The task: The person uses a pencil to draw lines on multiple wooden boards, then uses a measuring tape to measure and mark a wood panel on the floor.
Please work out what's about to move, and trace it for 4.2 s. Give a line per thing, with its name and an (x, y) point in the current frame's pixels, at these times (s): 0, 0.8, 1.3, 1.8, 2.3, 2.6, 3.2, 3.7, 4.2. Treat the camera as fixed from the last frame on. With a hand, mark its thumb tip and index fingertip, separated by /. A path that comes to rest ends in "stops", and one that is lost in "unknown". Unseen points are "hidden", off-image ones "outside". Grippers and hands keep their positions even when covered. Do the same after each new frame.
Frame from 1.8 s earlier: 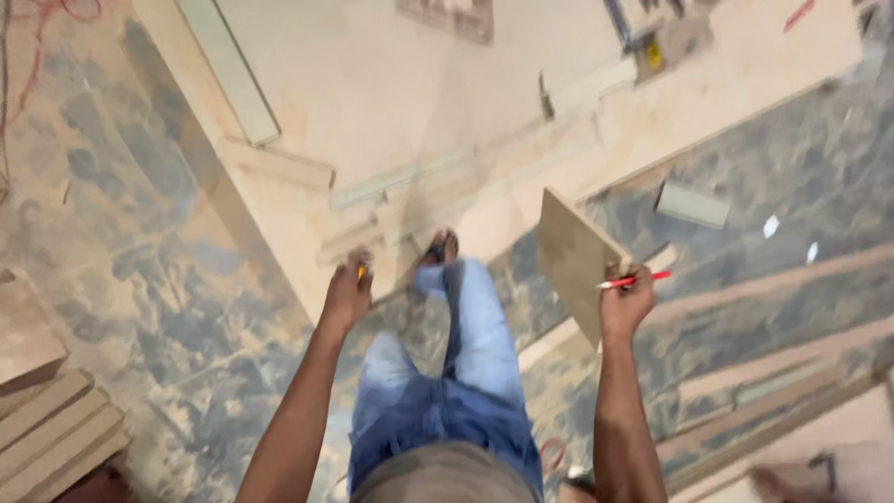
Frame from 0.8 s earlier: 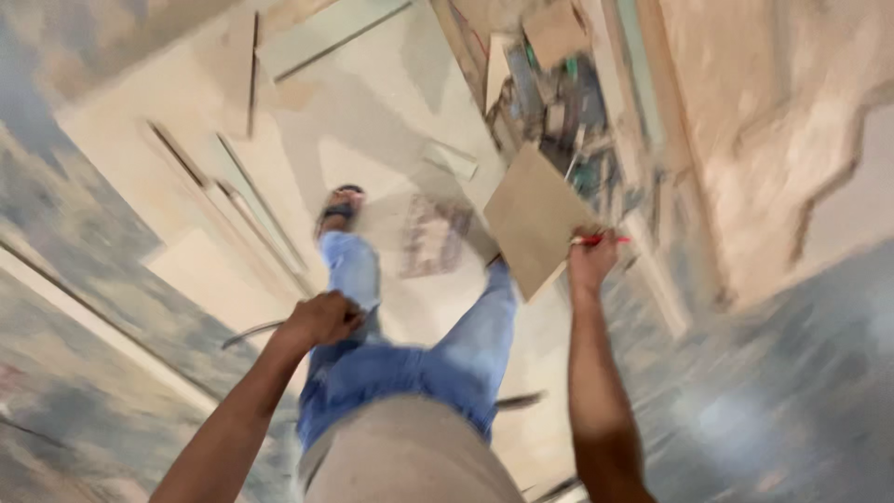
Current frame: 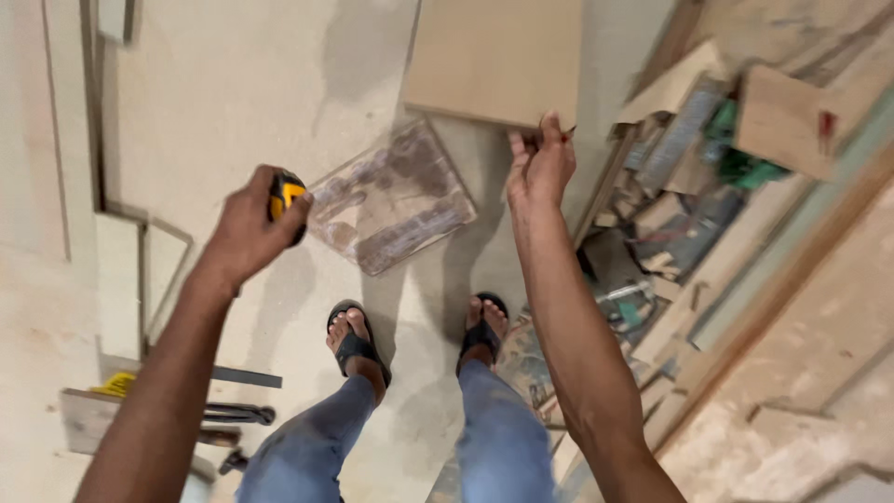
plain tan MDF panel: (496, 53) outside outside outside outside (292, 40) (299, 46) (299, 46) (312, 15)
red pencil: (566, 146) outside outside outside outside (429, 20) (455, 114) (451, 68) outside
yellow and black tape measure: (286, 200) (265, 189) (261, 208) stops
stained angled wooden board: (391, 198) (391, 198) (391, 198) (391, 198) (391, 198) (391, 198) (276, 132) (298, 110) (329, 103)
left hand: (305, 199)/(284, 186) (265, 180)/(239, 164) (325, 36)/(300, 4) (311, 16)/outside (263, 92)/(251, 71) (273, 148)/(251, 127) (319, 214)/(301, 204) (321, 198)/(308, 185) (275, 64)/(242, 69)
right hand: (552, 110)/(546, 110) (518, 22)/outside outside outside outside (418, 39)/(408, 6) (434, 117)/(443, 99) (431, 70)/(434, 59) outside

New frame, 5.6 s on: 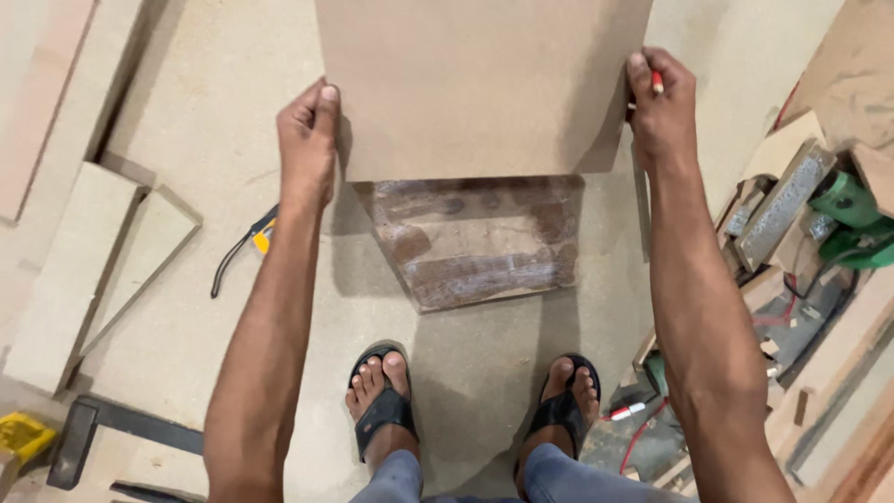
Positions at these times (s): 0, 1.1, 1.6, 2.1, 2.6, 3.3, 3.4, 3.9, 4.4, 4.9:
plain tan MDF panel: (478, 81) (468, 131) (464, 96) (456, 45) (456, 45) (471, 76) (482, 56) outside outside (489, 153)
red pencil: (657, 82) (637, 134) (632, 106) (475, 106) (531, 77) (635, 115) (665, 115) (760, 50) outside (704, 159)
left hand: (337, 88)/(350, 72) (318, 129)/(314, 113) (374, 179)/(355, 128) (435, 107)/(428, 58) (395, 75)/(383, 30) (309, 75)/(328, 107) (309, 79)/(332, 107) (376, 78)/(402, 105) (402, 102)/(430, 119) (348, 174)/(352, 180)
right hand: (634, 55)/(619, 62) (583, 142)/(602, 108) (599, 112)/(597, 81) (469, 117)/(467, 76) (512, 80)/(519, 50) (607, 76)/(585, 93) (646, 57)/(592, 60) outside outside (655, 127)/(650, 117)

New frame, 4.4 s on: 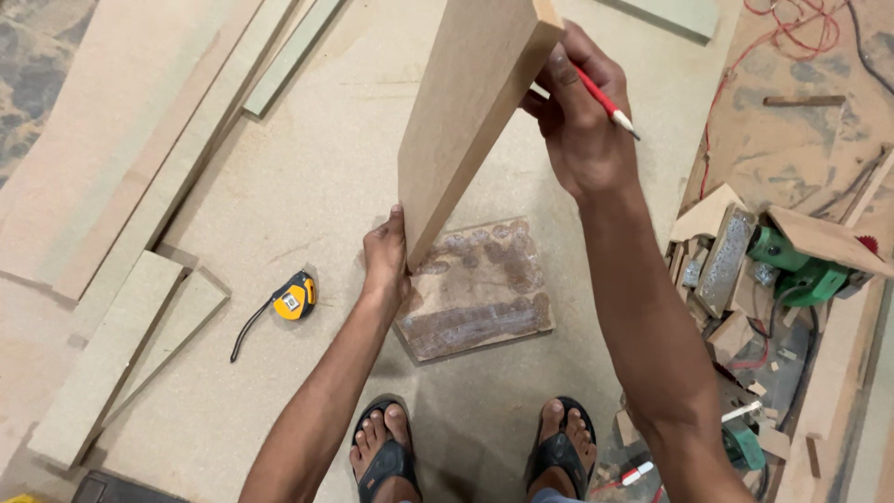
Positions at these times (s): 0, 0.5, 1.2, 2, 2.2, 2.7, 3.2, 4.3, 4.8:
plain tan MDF panel: (468, 112) (457, 218) (465, 206) (423, 189) (398, 175) (370, 149) (366, 147) (331, 123) (436, 193)
red pencil: (598, 95) (616, 218) (585, 169) (560, 198) (538, 205) (444, 199) (431, 206) (437, 204) (555, 212)
left hand: (395, 207)/(416, 220) (355, 264)/(358, 271) (355, 236)/(351, 218) (337, 220)/(311, 190) (334, 178)/(280, 158) (374, 178)/(345, 145) (366, 175)/(336, 138) (417, 300)/(420, 270) (320, 249)/(342, 266)
right hand: (553, 48)/(523, 41) (575, 200)/(572, 197) (557, 191)/(560, 182) (521, 199)/(526, 179) (493, 206)/(508, 189) (394, 183)/(403, 142) (384, 201)/(395, 152) (395, 220)/(403, 179) (529, 219)/(530, 196)

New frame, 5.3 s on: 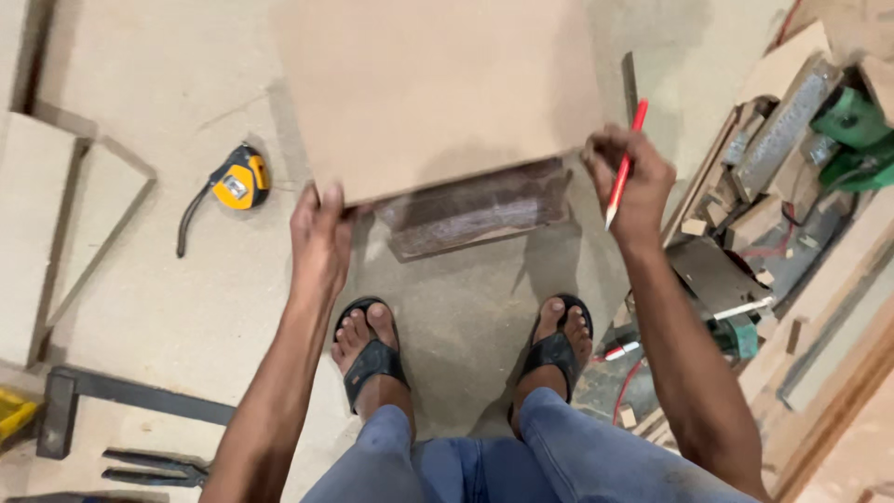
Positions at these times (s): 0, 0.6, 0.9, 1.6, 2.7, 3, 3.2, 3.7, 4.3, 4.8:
plain tan MDF panel: (444, 81) (434, 148) (423, 131) (400, 75) (399, 86) (400, 90) (399, 91) (404, 82) (390, 46) (382, 43)
red pencil: (626, 163) (578, 221) (569, 208) (536, 124) (540, 130) (543, 130) (542, 131) (538, 138) (515, 156) (531, 73)
stained angled wooden board: (475, 210) hidden hidden (430, 133) hidden hidden hidden hidden hidden hidden
left hand: (331, 191)/(341, 173) (367, 242)/(351, 248) (359, 222)/(308, 202) (358, 152)/(306, 79) (356, 154)/(308, 95) (354, 154)/(310, 96) (355, 155)/(306, 95) (352, 155)/(312, 93) (442, 158)/(452, 90) (474, 167)/(462, 85)
right hand: (590, 151)/(600, 135) (551, 222)/(565, 196) (539, 210)/(554, 187) (513, 132)/(526, 91) (514, 131)/(524, 102) (514, 128)/(522, 112) (515, 130)/(524, 115) (517, 137)/(529, 111) (497, 150)/(508, 129) (521, 65)/(522, 42)

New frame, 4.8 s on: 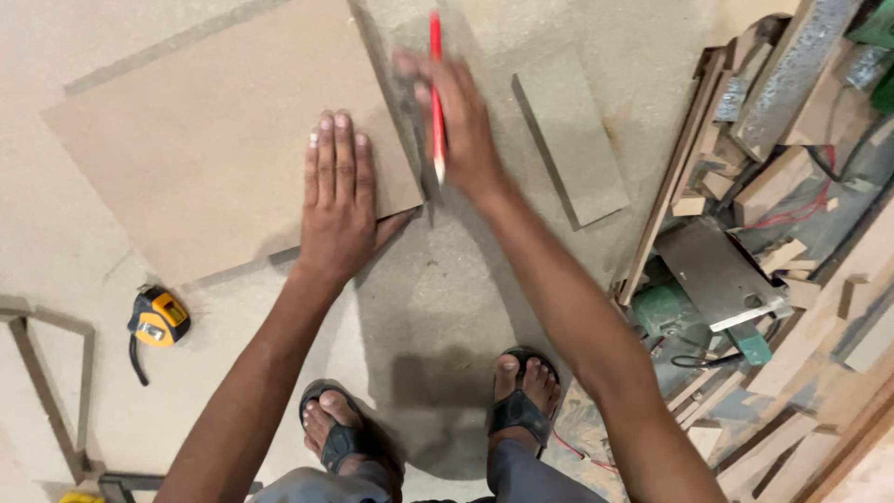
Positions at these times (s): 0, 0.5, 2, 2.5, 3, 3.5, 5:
red pencil: (437, 98) (390, 58) (445, 217) (383, 91) (585, 173) (521, 177) (537, 159)
short pale green wood block: (571, 137) (571, 137) (571, 137) (571, 137) (557, 123) (490, 133) (499, 108)
right hand: (420, 90)/(410, 59) (387, 41)/(392, 28) (425, 207)/(423, 171) (365, 94)/(365, 50) (542, 185)/(590, 127) (493, 177)/(525, 119) (520, 128)/(530, 90)

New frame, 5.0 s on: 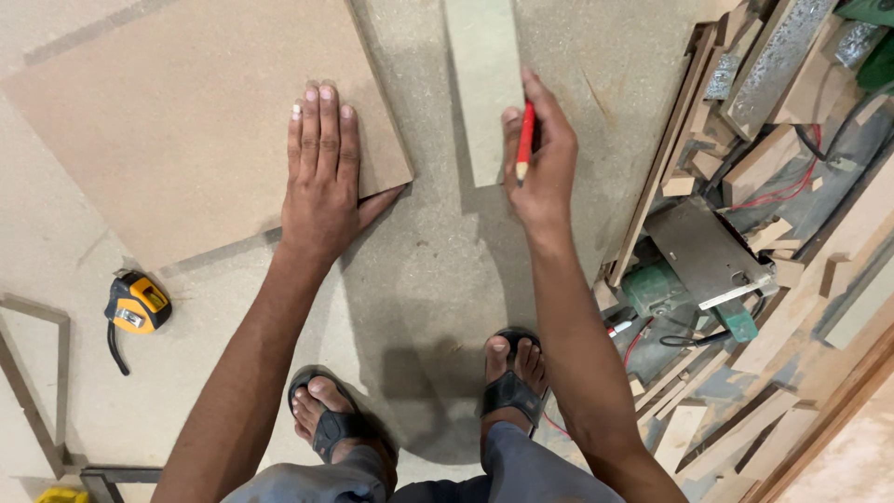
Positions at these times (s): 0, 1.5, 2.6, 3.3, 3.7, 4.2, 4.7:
plain tan MDF panel: (207, 123) hidden (235, 120) (265, 124) (255, 136) (256, 128) (239, 137)
red pencil: (525, 137) (550, 133) (565, 115) (450, 159) stops
short pale green wood block: (486, 84) (476, 75) (496, 66) (505, 73) stops
right hand: (507, 104)/(517, 66) (515, 107)/(531, 71) (538, 91)/(550, 65) (421, 154)/(411, 113) (417, 153)/(399, 112) (421, 143)/(399, 107) (424, 153)/(407, 115)

